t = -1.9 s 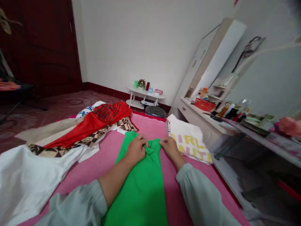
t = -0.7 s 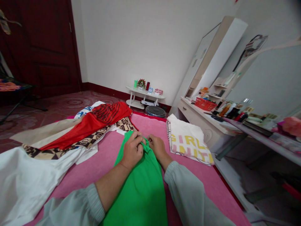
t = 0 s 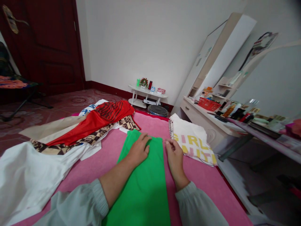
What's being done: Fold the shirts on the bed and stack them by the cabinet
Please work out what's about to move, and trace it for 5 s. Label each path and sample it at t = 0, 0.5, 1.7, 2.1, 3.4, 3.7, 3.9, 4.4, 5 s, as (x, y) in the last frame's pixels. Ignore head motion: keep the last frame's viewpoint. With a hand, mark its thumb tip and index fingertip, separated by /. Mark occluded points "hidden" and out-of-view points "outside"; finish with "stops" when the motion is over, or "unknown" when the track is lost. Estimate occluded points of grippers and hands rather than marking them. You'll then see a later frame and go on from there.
green buttoned shirt: (142, 178) (142, 178) (143, 179) (142, 179) (138, 174) (144, 174) (135, 143) (150, 195) (146, 191)
left hand: (148, 146)/(152, 139) (151, 144)/(153, 142) (149, 138)/(149, 142) (149, 148)/(151, 139) (120, 206)/(118, 193) (121, 208)/(124, 204) outside outside (126, 147)/(127, 141)
right hand: (168, 141)/(166, 140) (158, 146)/(156, 143) (167, 144)/(167, 140) (150, 148)/(153, 139) (122, 144)/(128, 139) (138, 130)/(136, 130) (149, 115)/(145, 115) (185, 167)/(181, 159) (145, 189)/(138, 190)

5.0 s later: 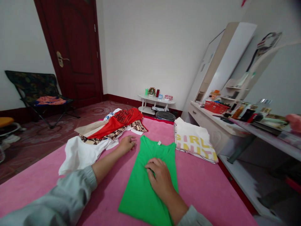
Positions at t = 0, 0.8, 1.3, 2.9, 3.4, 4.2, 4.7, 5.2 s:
green buttoned shirt: (150, 174) (150, 174) (151, 174) (154, 180) (156, 184) (175, 168) (198, 128) (196, 134)
left hand: (136, 142)/(137, 138) (146, 135)/(145, 134) (149, 134)/(148, 131) (139, 173)/(139, 157) (149, 183)/(151, 174) (158, 150)/(160, 151) (157, 155)/(158, 149) (157, 155)/(158, 148)
right hand: (149, 170)/(145, 169) (150, 169)/(146, 168) (150, 169)/(145, 167) (168, 165)/(168, 161) (173, 169)/(173, 172) (175, 156)/(175, 148) (195, 123)/(196, 119) (203, 128)/(203, 127)

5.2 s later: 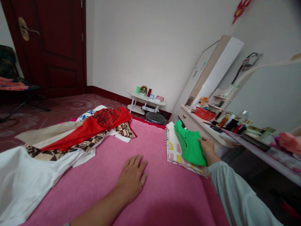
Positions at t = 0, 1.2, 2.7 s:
green buttoned shirt: (190, 144) hidden (204, 188)
left hand: (147, 172)/(148, 162) (146, 173)/(148, 162) (84, 141)/(84, 129)

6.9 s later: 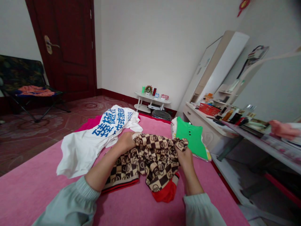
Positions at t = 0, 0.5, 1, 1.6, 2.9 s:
brown checkered shirt with red front: (150, 160) (147, 171) (144, 142) (145, 138) (141, 140)
left hand: (138, 143)/(139, 141) (138, 146)/(145, 136) (133, 128)/(132, 128) (146, 159)/(148, 142) (138, 145)/(136, 145)
right hand: (174, 144)/(174, 143) (168, 160)/(163, 151) (165, 148)/(166, 146) (175, 143)/(176, 146) (157, 158)/(155, 151)

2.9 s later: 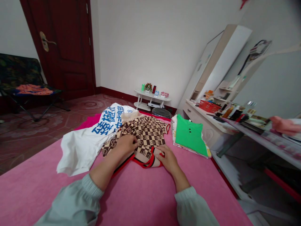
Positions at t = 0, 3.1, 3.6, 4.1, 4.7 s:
brown checkered shirt with red front: (141, 138) (151, 161) (149, 164) (146, 170) (145, 162)
left hand: (138, 143)/(136, 143) (93, 170)/(109, 157) (95, 177)/(98, 182) (106, 168)/(114, 174) (135, 129)/(132, 126)

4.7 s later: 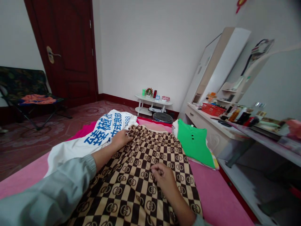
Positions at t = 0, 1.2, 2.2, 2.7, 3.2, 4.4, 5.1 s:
brown checkered shirt with red front: (141, 176) (139, 172) (128, 171) (129, 170) hidden (141, 172) (135, 169)
left hand: (131, 137)/(129, 133) (148, 148)/(145, 141) (141, 141)/(143, 143) (142, 141)/(143, 144) (142, 143)/(144, 145) (143, 145)/(144, 145) (143, 148)/(144, 144)
right hand: (154, 170)/(150, 171) (155, 169)/(152, 169) (159, 153)/(159, 153) (163, 143)/(166, 144) unknown

